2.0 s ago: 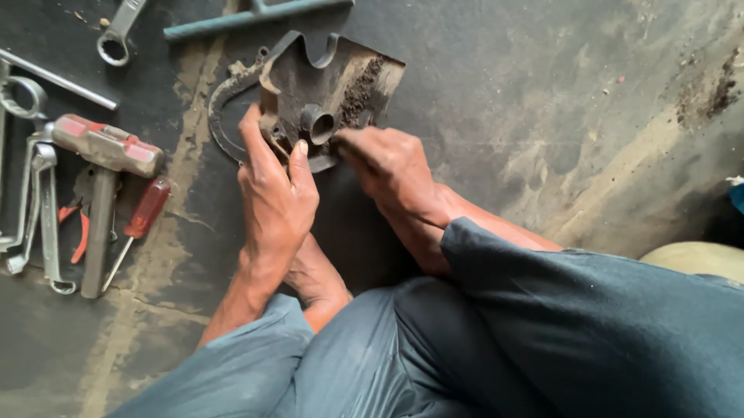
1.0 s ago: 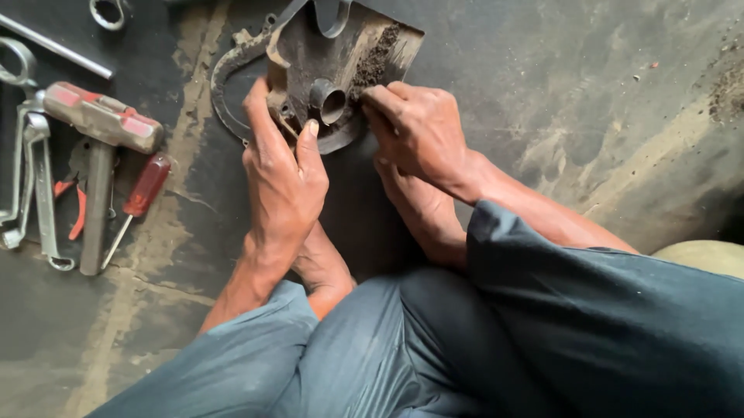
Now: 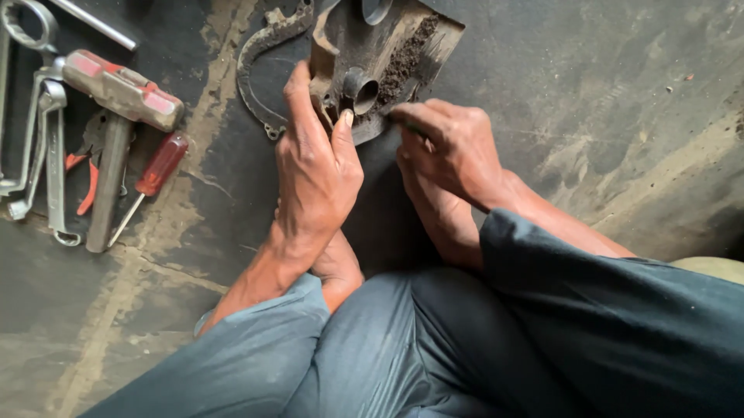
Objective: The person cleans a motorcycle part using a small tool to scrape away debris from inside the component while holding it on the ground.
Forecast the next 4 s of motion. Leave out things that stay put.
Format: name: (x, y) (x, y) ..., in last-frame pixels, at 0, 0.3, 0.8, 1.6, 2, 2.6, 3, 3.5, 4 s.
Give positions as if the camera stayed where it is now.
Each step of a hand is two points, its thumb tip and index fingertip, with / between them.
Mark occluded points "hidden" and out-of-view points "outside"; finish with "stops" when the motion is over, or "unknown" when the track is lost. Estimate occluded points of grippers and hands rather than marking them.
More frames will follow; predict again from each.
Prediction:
small green-handled scraper tool: (416, 135) (412, 140) (407, 151) (413, 126) (408, 133) (409, 107) (396, 119) (407, 111) (411, 117)
right hand: (405, 133)/(394, 110) (402, 143)/(391, 124) (389, 150)/(379, 131) (401, 127)/(394, 105) (395, 123)/(384, 107) (401, 106)/(393, 91) (379, 124)/(372, 108) (392, 113)/(385, 100) (396, 115)/(387, 99)

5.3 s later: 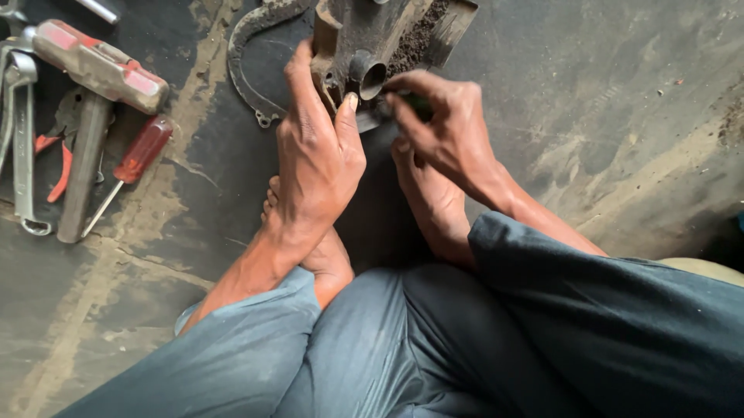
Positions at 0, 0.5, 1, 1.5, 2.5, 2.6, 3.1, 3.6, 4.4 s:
small green-handled scraper tool: (413, 103) (414, 103) (408, 106) (404, 108) (413, 100) (403, 112) (399, 104) (407, 93) (421, 88)
right hand: (391, 96)/(386, 82) (394, 98)/(388, 87) (387, 103)/(383, 87) (382, 106)/(384, 91) (392, 97)/(391, 87) (381, 107)/(382, 96) (372, 101)/(376, 108) (381, 94)/(386, 89) (394, 80)/(398, 75)

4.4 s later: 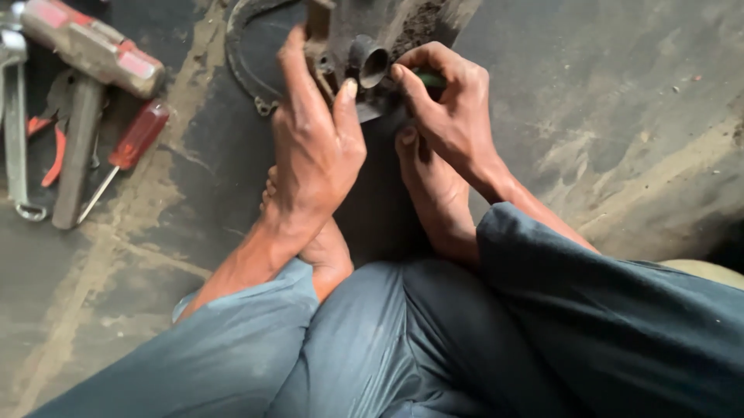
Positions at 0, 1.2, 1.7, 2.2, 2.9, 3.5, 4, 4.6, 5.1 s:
dirty metal sprocket cover: (384, 31) (368, 30) (372, 31) (373, 28) (373, 27) (368, 24) (367, 16) (368, 19) (384, 4)
small green-handled scraper tool: (427, 79) (383, 104) hidden hidden hidden hidden hidden hidden hidden
left hand: (347, 82)/(298, 32) (319, 73)/(275, 32) (320, 69)/(278, 27) (316, 60)/(281, 28) (315, 57)/(285, 24) (309, 53)/(275, 17) (309, 46)/(276, 19) (312, 57)/(282, 22) (314, 49)/(276, 4)
right hand: (398, 70)/(403, 65) (365, 101)/(379, 90) (377, 111)/(371, 104) (370, 112)/(365, 93) (375, 101)/(384, 95) (380, 93)/(376, 88) (346, 72)/(361, 61) (352, 39)/(356, 28) (337, 59)/(356, 42)

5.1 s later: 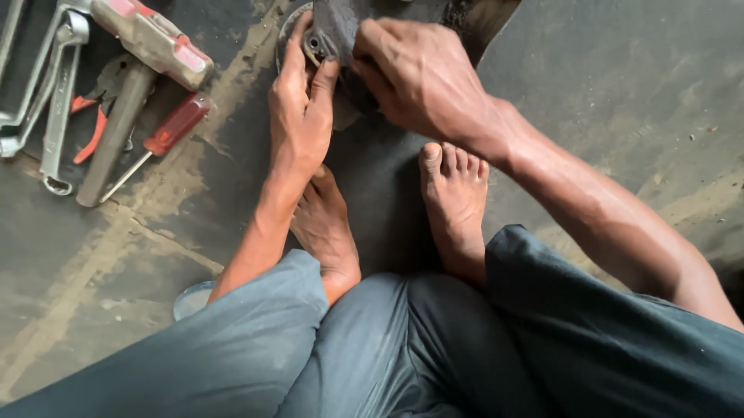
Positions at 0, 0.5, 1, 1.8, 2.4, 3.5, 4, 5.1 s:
dirty metal sprocket cover: (405, 21) (400, 28) (400, 28) (399, 32) (400, 27) (402, 26) (399, 30) (381, 15)
left hand: (336, 55)/(305, 11) (329, 78)/(300, 22) (339, 90)/(309, 15) (342, 92)/(316, 20) (340, 90)/(317, 23) (344, 85)/(320, 22) (341, 84)/(322, 25) (336, 82)/(312, 38)
right hand: (356, 66)/(375, 53) (358, 96)/(372, 78) (366, 51)/(345, 35) (359, 49)/(347, 47) (373, 64)/(353, 55) (358, 28)/(333, 6) (341, 42)/(323, 20) outside

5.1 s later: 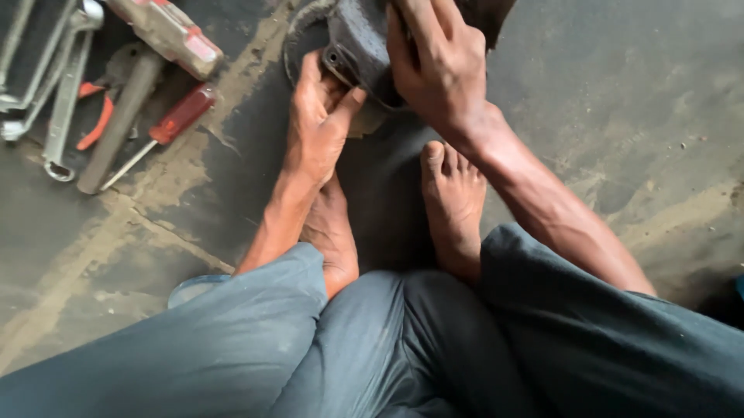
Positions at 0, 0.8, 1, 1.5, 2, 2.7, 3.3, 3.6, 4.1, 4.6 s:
dirty metal sprocket cover: (413, 28) (436, 31) (435, 30) (439, 33) (437, 31) (443, 24) (443, 27) (434, 27) (437, 31) (436, 17)
right hand: (392, 11)/outside (364, 64)/(348, 49) (370, 78)/(353, 66) (354, 81)/(343, 59) (355, 58)/(352, 34) (365, 53)/(350, 29) (368, 35)/(357, 14) (375, 10)/outside (359, 40)/(350, 21) (357, 57)/(332, 36)

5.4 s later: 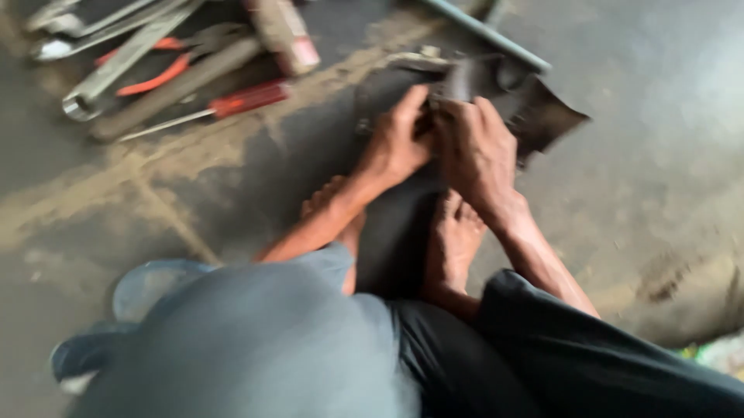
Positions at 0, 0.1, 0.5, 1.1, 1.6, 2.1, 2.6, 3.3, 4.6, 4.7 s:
dirty metal sprocket cover: (506, 108) (506, 102) (507, 60) (509, 49) (521, 46) (515, 42) (514, 47) (517, 52) (495, 109) (495, 109)
small green-handled scraper tool: hidden hidden hidden (539, 76) (549, 72) (542, 72) (542, 72) (522, 88) (436, 136) (441, 140)
left hand: (440, 128)/(437, 91) (444, 125)/(434, 87) (482, 104)/(463, 48) (501, 102)/(484, 50) (508, 101)/(496, 44) (508, 93)/(491, 36) (509, 94)/(500, 64) (491, 105)/(475, 75) (432, 142)/(421, 78) (432, 142)/(422, 78)
right hand: (440, 120)/(447, 107) (437, 116)/(441, 108) (460, 79)/(466, 76) (528, 79)/(534, 76) (524, 75)/(531, 70) (523, 77)/(530, 71) (516, 77)/(522, 71) (490, 81)/(495, 73) (432, 134)/(432, 115) (431, 135)/(435, 119)

